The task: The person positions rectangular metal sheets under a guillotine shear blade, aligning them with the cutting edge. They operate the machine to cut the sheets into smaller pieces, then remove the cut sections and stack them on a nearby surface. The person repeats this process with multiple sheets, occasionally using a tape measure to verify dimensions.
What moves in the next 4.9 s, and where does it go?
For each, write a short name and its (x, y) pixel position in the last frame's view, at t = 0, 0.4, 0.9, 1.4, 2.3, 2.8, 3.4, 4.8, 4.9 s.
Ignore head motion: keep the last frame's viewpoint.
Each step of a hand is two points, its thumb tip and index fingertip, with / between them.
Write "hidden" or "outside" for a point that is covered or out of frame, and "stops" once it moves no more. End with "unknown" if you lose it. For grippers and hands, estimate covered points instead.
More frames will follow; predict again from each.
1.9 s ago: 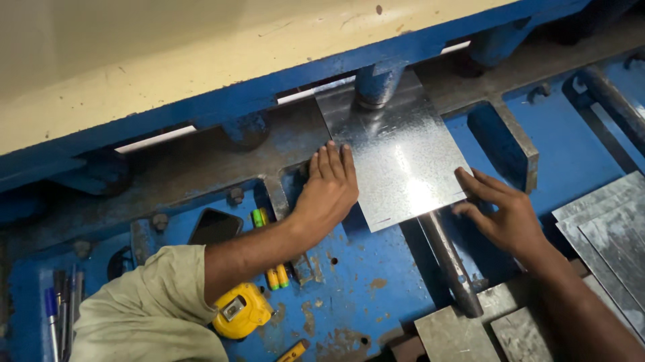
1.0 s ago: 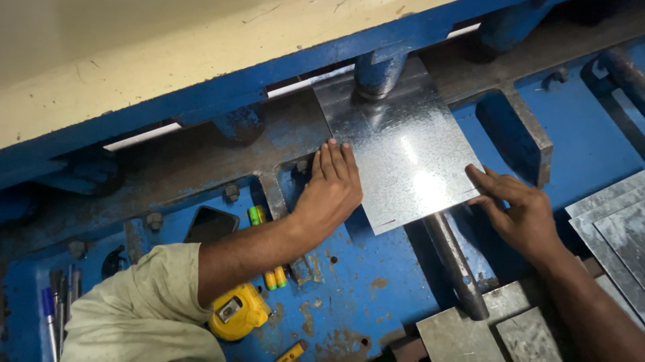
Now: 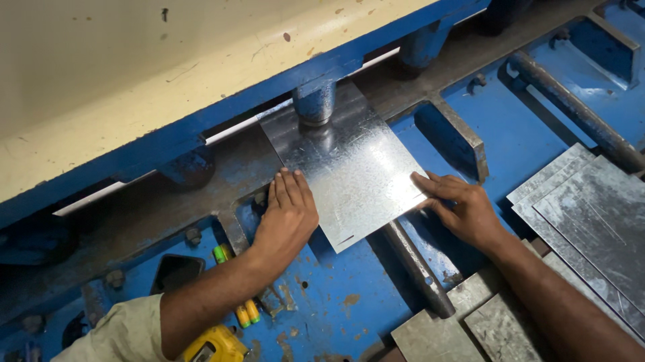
small galvanized metal sheet: (344, 163) (343, 161) (344, 159) (347, 162) (349, 170) (387, 172) (360, 180) (345, 161) (345, 161)
left hand: (293, 197)/(295, 170) (295, 198)/(292, 170) (295, 197)/(297, 169) (298, 197)/(297, 168) (304, 198)/(291, 155) (336, 247)/(351, 215) (312, 214)/(325, 183) (295, 198)/(297, 169) (295, 198)/(297, 168)
right hand: (424, 206)/(413, 178) (423, 205)/(412, 176) (427, 207)/(415, 179) (425, 204)/(416, 176) (392, 272)/(385, 232) (456, 212)/(470, 174) (427, 231)/(419, 193) (405, 211)/(401, 174) (404, 212)/(400, 174)

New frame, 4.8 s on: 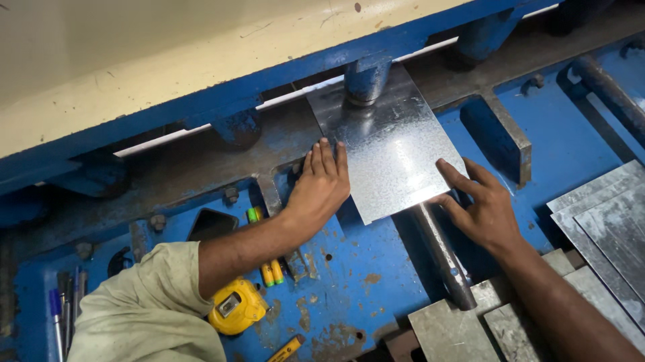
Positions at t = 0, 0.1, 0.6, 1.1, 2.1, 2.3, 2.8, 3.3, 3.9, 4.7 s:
left hand: (330, 171)/(337, 143) (330, 171)/(337, 143) (330, 170)/(336, 142) (330, 170)/(336, 141) (329, 168)/(337, 140) (328, 168)/(336, 140) (335, 173)/(335, 141) (377, 222)/(329, 149) (331, 173)/(331, 174) (407, 224)/(403, 212)
right hand: (437, 201)/(439, 163) (436, 201)/(439, 162) (431, 202)/(442, 163) (429, 204)/(441, 165) (436, 200)/(442, 162) (434, 201)/(440, 162) (434, 200)/(440, 162) (440, 185)/(433, 159) (460, 211)/(474, 169) outside

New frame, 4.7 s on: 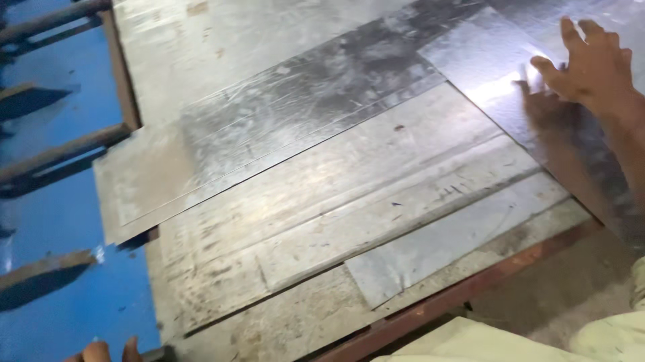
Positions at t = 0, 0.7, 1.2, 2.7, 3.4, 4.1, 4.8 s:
medium-length galvanized metal sheet: (559, 116) (469, 159) (295, 235) outside outside outside outside
left hand: (149, 337)/(130, 345) (222, 284)/(198, 273) (168, 276)/(139, 286) outside outside outside outside
right hand: (538, 63)/(572, 24) (440, 149)/(432, 111) (255, 260)/(225, 225) (9, 239)/outside (35, 316)/(11, 278) (47, 328)/(7, 328) (40, 322)/(8, 318)

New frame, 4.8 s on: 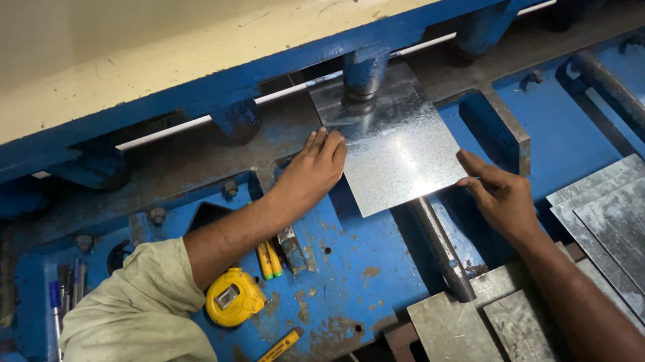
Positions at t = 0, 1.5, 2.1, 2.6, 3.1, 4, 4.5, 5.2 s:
medium-length galvanized metal sheet: (383, 139) (382, 136) (384, 135) (383, 132) (384, 133) (383, 133) (368, 126) hidden
left hand: (331, 159)/(337, 138) (328, 157)/(336, 136) (330, 154)/(334, 135) (330, 156)/(336, 134) (330, 160)/(338, 136) (345, 172)/(339, 136) (357, 185)/(336, 135) (489, 183)/(498, 164)
right hand: (460, 180)/(461, 157) (456, 179)/(452, 164) (457, 177)/(457, 150) (456, 178)/(457, 152) (457, 176)/(455, 149) (455, 182)/(457, 153) (446, 150)/(439, 125) outside

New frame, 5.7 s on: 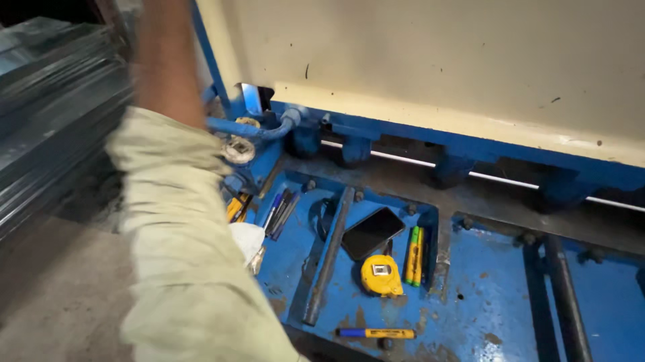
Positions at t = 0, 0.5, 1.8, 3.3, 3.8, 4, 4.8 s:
long galvanized metal sheet with marks: (493, 164) (619, 200) (578, 156) (342, 205) (353, 205) (352, 189) (337, 188)
left hand: (326, 27)/(315, 12) (318, 63)/(306, 43) (281, 258)/(273, 221) (338, 233)/(332, 225) (305, 233)/(296, 236) (268, 211)/(272, 199) (299, 219)/(292, 221)
right hand: (575, 175)/(601, 157) (577, 172)/(612, 142) (452, 97)/(470, 91) (420, 138)/(417, 126) (398, 149)/(404, 150) (327, 116)/(332, 118) (407, 152)/(414, 150)

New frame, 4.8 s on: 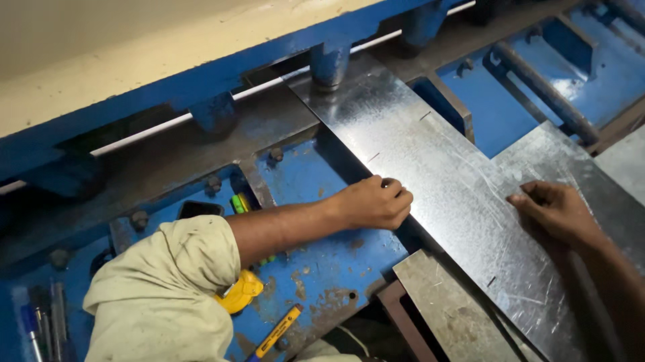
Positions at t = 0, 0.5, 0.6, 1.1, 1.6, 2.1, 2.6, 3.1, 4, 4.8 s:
long galvanized metal sheet with marks: (453, 196) (416, 193) (416, 191) (413, 186) (413, 185) (398, 185) stops
left hand: (394, 202)/(386, 200) (335, 165)/(330, 163) (326, 153)/(323, 149) (315, 140)/(319, 118) (315, 125)/(318, 102) (311, 139)/(312, 117) stops
right hand: (511, 201)/(514, 204) (453, 167)/(460, 173) (440, 155)/(447, 163) (433, 160)/(438, 141) (439, 153)/(442, 137) (443, 173)/(440, 155) (439, 176)/(433, 157) stops

